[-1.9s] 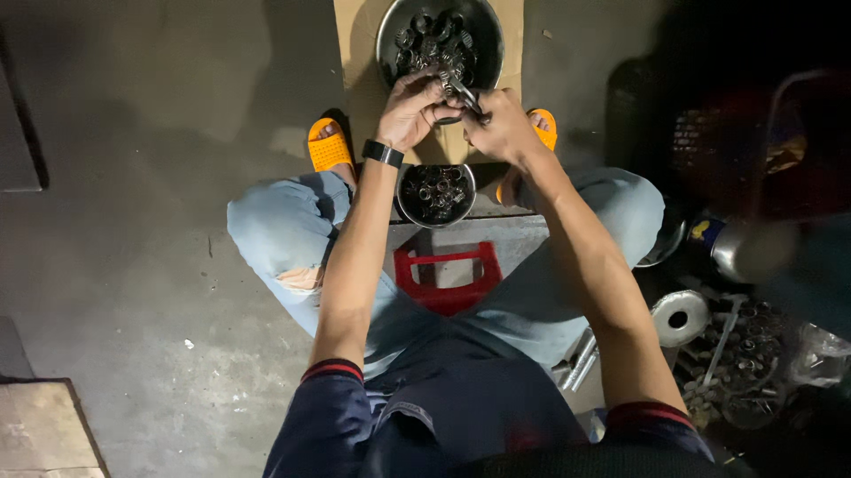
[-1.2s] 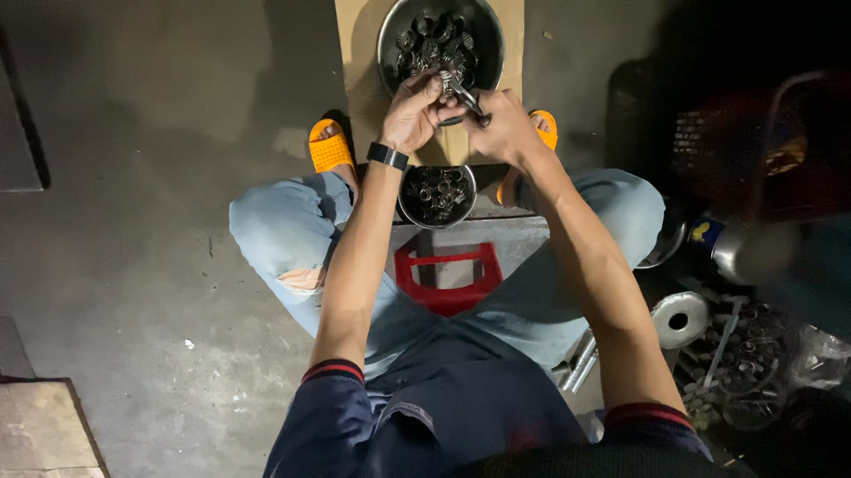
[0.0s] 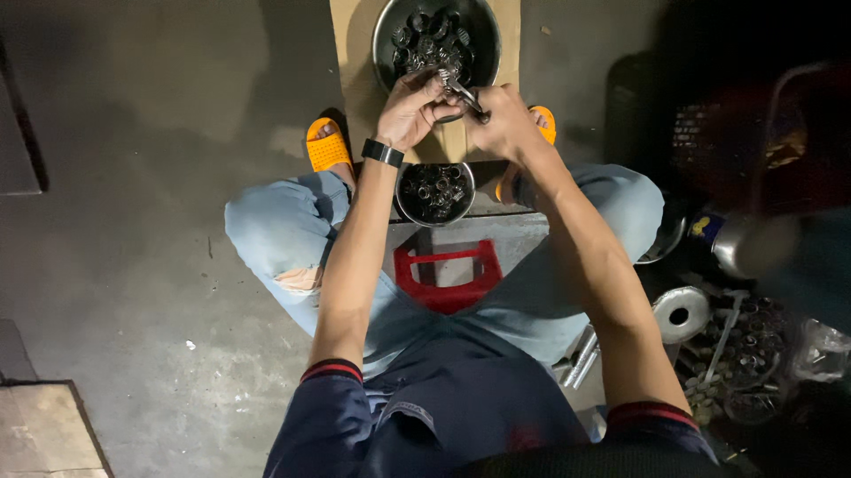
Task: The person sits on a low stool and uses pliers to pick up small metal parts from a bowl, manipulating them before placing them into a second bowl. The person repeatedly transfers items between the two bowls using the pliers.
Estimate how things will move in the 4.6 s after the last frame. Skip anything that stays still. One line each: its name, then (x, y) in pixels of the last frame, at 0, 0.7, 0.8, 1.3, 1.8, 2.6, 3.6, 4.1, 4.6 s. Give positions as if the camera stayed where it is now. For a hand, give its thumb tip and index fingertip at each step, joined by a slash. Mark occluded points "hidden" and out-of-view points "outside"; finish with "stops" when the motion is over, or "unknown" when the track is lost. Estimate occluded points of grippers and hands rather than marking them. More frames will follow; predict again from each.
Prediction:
left hand: (440, 85)/(446, 79) (446, 85)/(449, 78) (453, 90)/(455, 84) (430, 68)/(450, 61) (440, 79)/(451, 71) (444, 89)/(453, 76) (442, 82)/(445, 77) (442, 86)/(449, 70) (442, 83)/(450, 69)

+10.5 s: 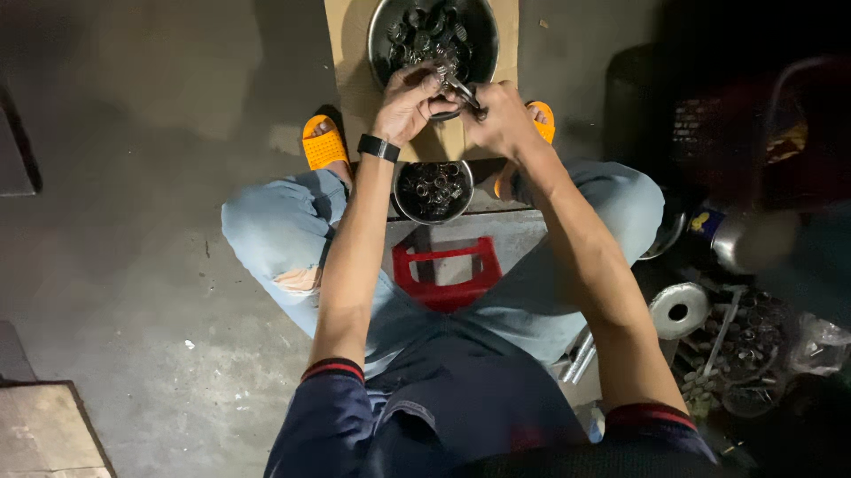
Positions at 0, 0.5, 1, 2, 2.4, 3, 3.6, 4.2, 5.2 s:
metal pliers: (467, 97) (466, 97) (467, 98) (467, 97) (465, 97) (512, 74) (607, 51) (601, 44) hidden
small slotted metal ring: (443, 74) (443, 76) (443, 77) (443, 74) (442, 77) (434, 65) (441, 67) (449, 70) (450, 199)
left hand: (437, 80)/(441, 66) (437, 81)/(445, 64) (439, 81)/(446, 70) (440, 82)/(448, 66) (434, 81)/(437, 65) (440, 68)/(441, 67) (426, 61)/(434, 46) (451, 57)/(460, 56) (465, 204)/(459, 199)
right hand: (465, 111)/(481, 119) (466, 111)/(476, 121) (467, 110)/(480, 124) (468, 110)/(484, 116) (454, 108)/(471, 124) (515, 98)/(522, 104) (593, 69)/(615, 91) (589, 67)/(593, 80) unknown

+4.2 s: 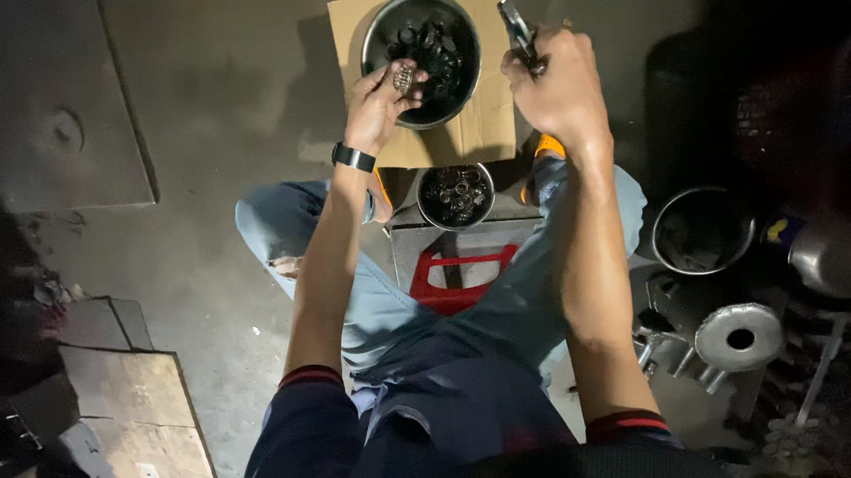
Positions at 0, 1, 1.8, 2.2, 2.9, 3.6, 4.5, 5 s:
metal pliers: (521, 39) hidden (526, 55) (525, 44) (437, 101) (436, 107) stops
small slotted metal ring: (403, 80) (450, 204) hidden hidden hidden hidden hidden hidden
small slotted metal ring: hidden hidden hidden (398, 87) (407, 95) (405, 97) (410, 99) (416, 98)
left hand: (400, 68)/(414, 66) (464, 208)/(460, 204) (384, 69)/(386, 56) (396, 92)/(395, 89) (409, 105)/(400, 79) (395, 101)/(402, 81) (401, 103)/(409, 90) (409, 103)/(415, 94)

